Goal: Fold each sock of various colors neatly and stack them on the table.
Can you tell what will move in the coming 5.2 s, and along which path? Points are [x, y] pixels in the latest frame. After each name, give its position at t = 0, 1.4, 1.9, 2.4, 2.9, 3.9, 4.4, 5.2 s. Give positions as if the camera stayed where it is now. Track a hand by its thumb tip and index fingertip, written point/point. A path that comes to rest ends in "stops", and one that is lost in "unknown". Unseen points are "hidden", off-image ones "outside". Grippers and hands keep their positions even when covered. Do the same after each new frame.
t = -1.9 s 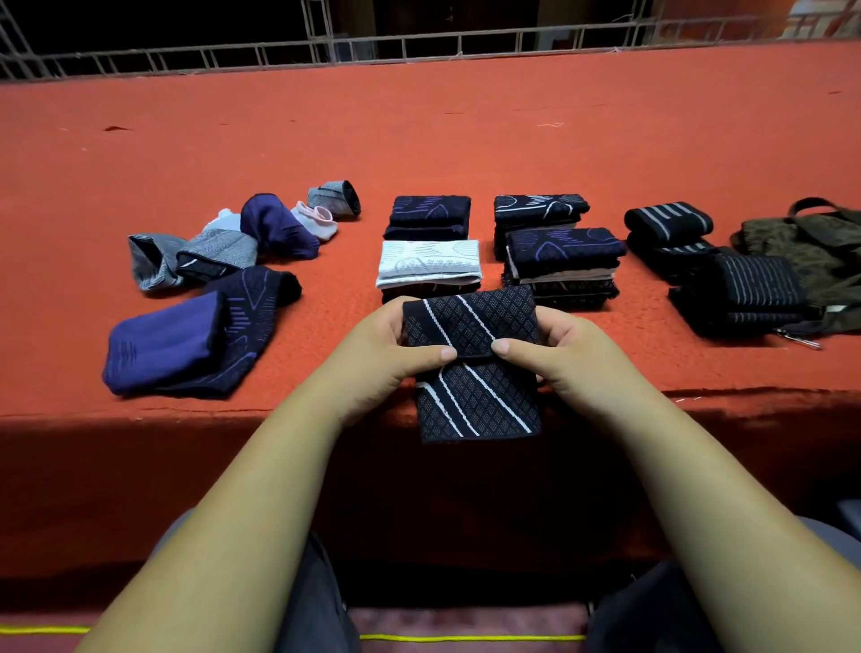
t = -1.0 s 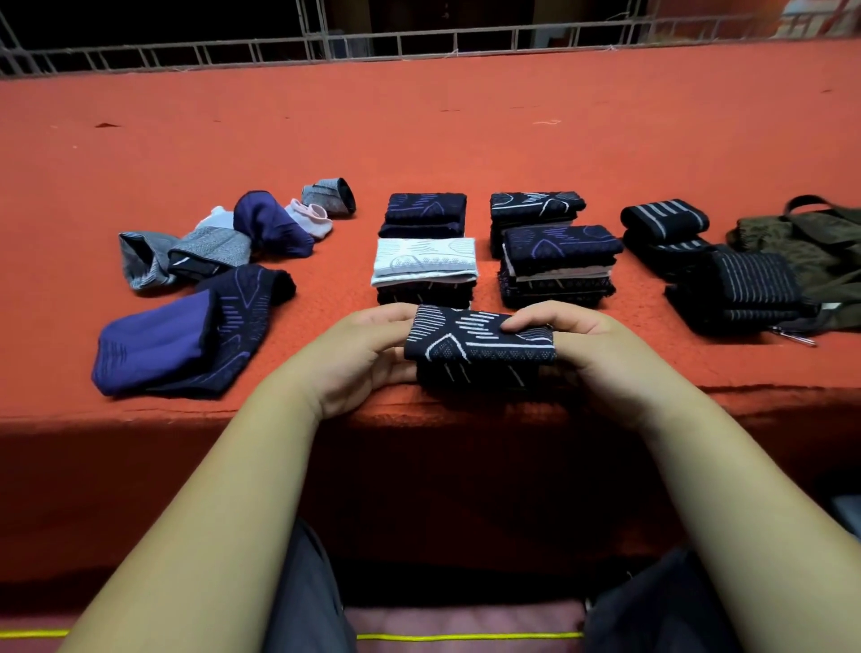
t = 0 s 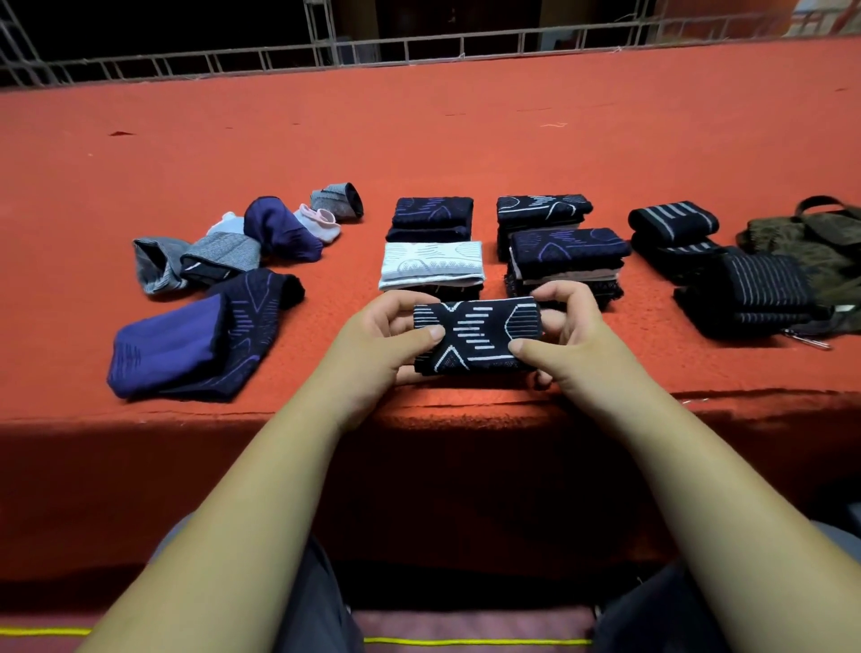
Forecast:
black sock with white pattern: [476, 337] [290, 265] [297, 241] [336, 247] [338, 248] [348, 259] stops
dark sock with purple pattern: [252, 327] [252, 327] [252, 327] [252, 327] [252, 327] [252, 327] [252, 327] [230, 282]
left hand: [437, 336]/[438, 312] [261, 284]/[239, 287] [267, 255]/[263, 246] [312, 266]/[322, 246] [317, 284]/[310, 242] [313, 274]/[324, 255] [296, 275]/[311, 250] [234, 249]/[249, 231]
right hand: [510, 344]/[534, 300] [362, 299]/[346, 273] [345, 318]/[329, 314] [349, 319]/[334, 318] [348, 323]/[333, 322] [345, 327]/[329, 329] [351, 316]/[335, 317] [349, 313]/[331, 308]

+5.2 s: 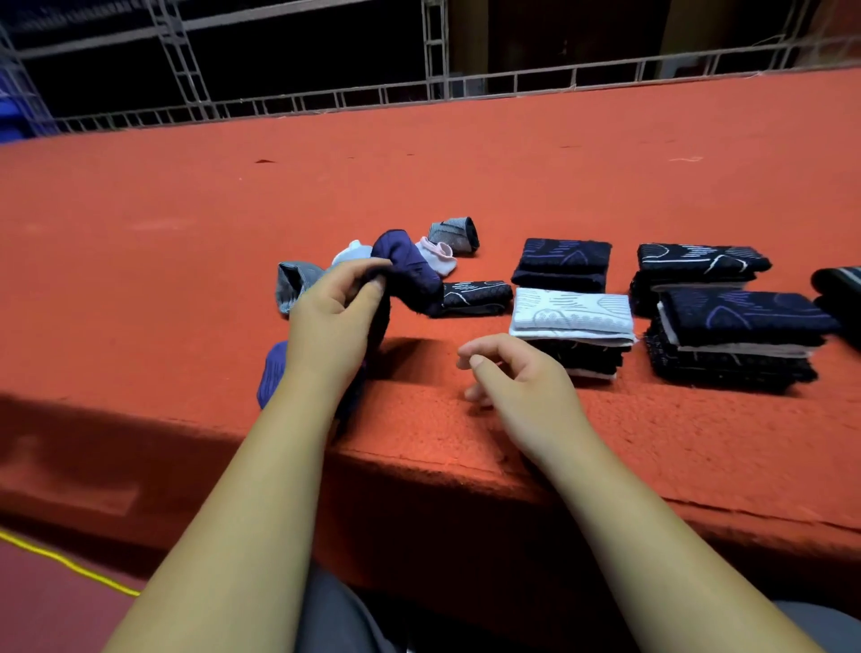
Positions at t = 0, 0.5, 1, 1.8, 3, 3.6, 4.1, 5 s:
dark sock with purple pattern: [374, 323] [443, 400] [579, 452] [590, 452] [603, 476] [602, 434] [593, 419] [601, 422]
left hand: [376, 287]/[392, 270] [435, 328]/[449, 342] [546, 388]/[564, 384] [549, 388]/[560, 402] [578, 446]/[572, 398] [568, 423]/[574, 392] [552, 421]/[565, 384] [557, 412]/[558, 388]
right hand: [479, 363]/[462, 356] [502, 342]/[496, 339] [647, 394]/[619, 403] [651, 445]/[633, 419] [649, 455]/[655, 405] [648, 430]/[640, 420] [657, 432]/[637, 403] [661, 435]/[642, 392]

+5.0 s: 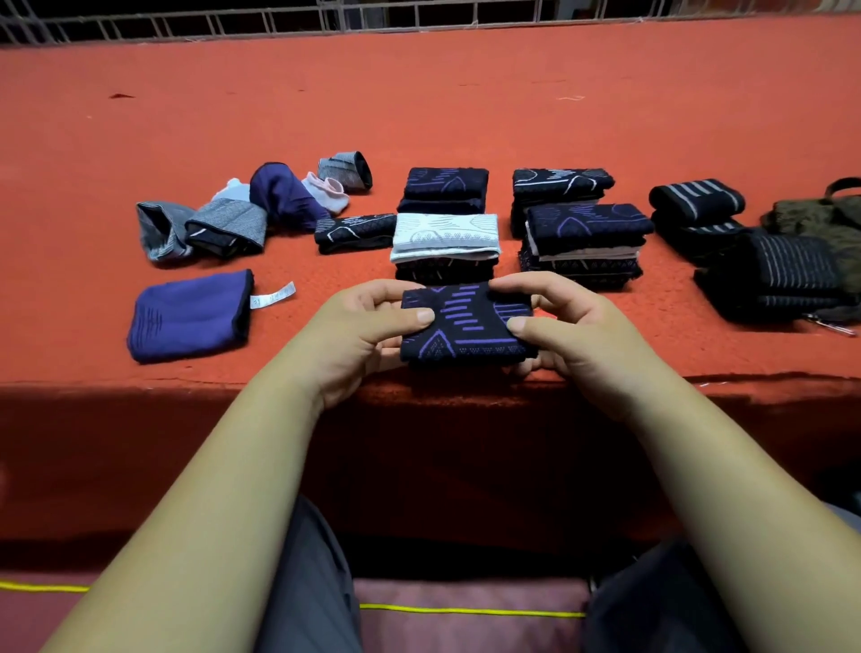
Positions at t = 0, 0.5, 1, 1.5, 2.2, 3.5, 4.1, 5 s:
dark sock with purple pattern: [467, 323] [464, 308] [387, 237] [347, 185] [338, 170] [356, 222] stops
purple-lined patterned sock with tag: [191, 315] [191, 315] [191, 315] [191, 315] [191, 315] [191, 315] [294, 285] [370, 335]
left hand: [429, 319]/[433, 300] [428, 328]/[431, 293] [345, 245]/[339, 224] [306, 239]/[288, 202] [309, 245]/[316, 232] [264, 274]/[253, 251] [290, 300]/[283, 271] [355, 346]/[352, 346]
right hand: [513, 326]/[496, 291] [497, 318]/[510, 310] [405, 246]/[405, 237] [372, 169]/[356, 152] [367, 156]/[338, 142] [341, 227]/[320, 236] [430, 334]/[393, 331] [397, 352]/[381, 328]

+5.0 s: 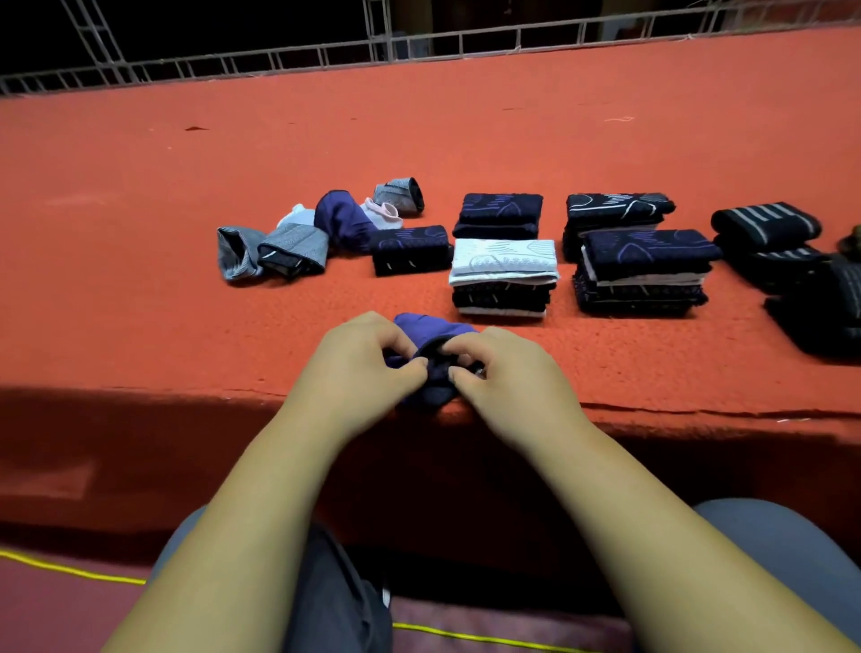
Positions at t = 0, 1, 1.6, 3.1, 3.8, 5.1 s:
purple-lined patterned sock with tag: [430, 355] [456, 343] [456, 372] [456, 388] [477, 381] [453, 380]
left hand: [416, 366]/[413, 366] [364, 303]/[378, 312] [414, 350]/[418, 339] [401, 292]/[406, 287] [379, 283]/[389, 302] [420, 305]/[421, 291]
right hand: [454, 373]/[440, 349] [555, 316]/[557, 366] [495, 366]/[488, 355] [437, 337]/[461, 351] [453, 344]/[467, 324] [491, 332]/[494, 348]

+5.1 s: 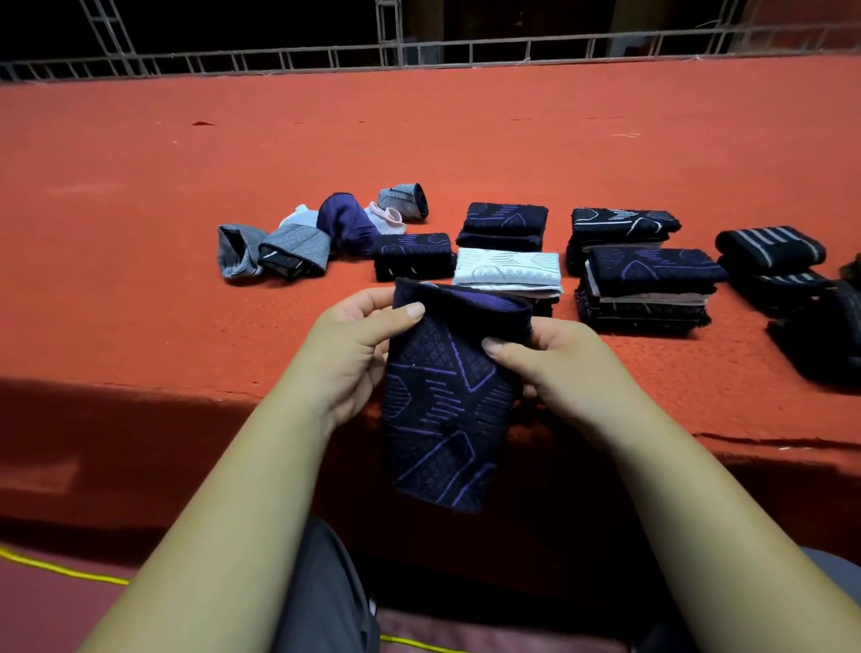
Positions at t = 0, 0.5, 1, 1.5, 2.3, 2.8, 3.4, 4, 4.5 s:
purple-lined patterned sock with tag: [451, 393] [476, 376] [475, 379] [476, 410] [464, 386] [473, 370] [479, 347] [481, 353] [478, 331]
left hand: [421, 315]/[422, 300] [435, 319]/[440, 324] [427, 344]/[436, 328] [409, 351]/[426, 340] [435, 344]/[430, 308] [443, 348]/[449, 318] [433, 345]/[443, 326] [424, 331]/[452, 328] [435, 325]/[441, 307]
right hand: [491, 345]/[494, 362] [512, 334]/[504, 325] [528, 351]/[510, 339] [551, 366]/[513, 354] [501, 373]/[485, 347] [511, 363]/[500, 355] [530, 355]/[509, 323] [555, 373]/[517, 357] [519, 346]/[503, 324]

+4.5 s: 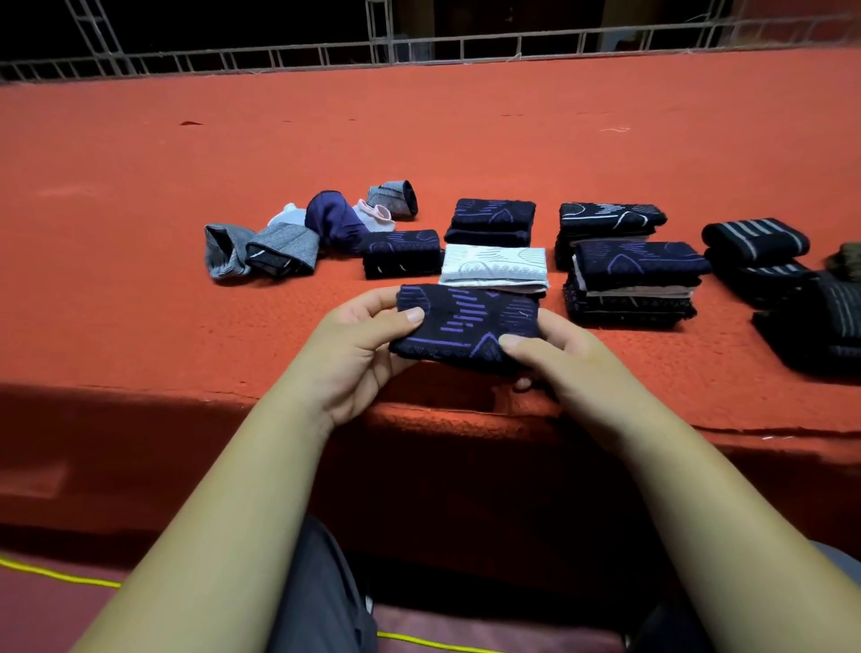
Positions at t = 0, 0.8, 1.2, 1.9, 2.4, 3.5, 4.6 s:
purple-lined patterned sock with tag: [465, 327] [448, 307] [407, 244] [385, 208] [394, 232] hidden hidden
left hand: [422, 322]/[428, 303] [399, 299]/[392, 294] [352, 250]/[353, 232] [349, 238]/[347, 206] [365, 258]/[364, 239] [328, 259]/[337, 250] [276, 219]/[297, 227]
right hand: [506, 341]/[490, 319] [483, 324]/[520, 304] [452, 251]/[445, 239] [430, 201]/[420, 198] [426, 236]/[420, 239] [364, 219]/[365, 227] [342, 241]/[330, 226]

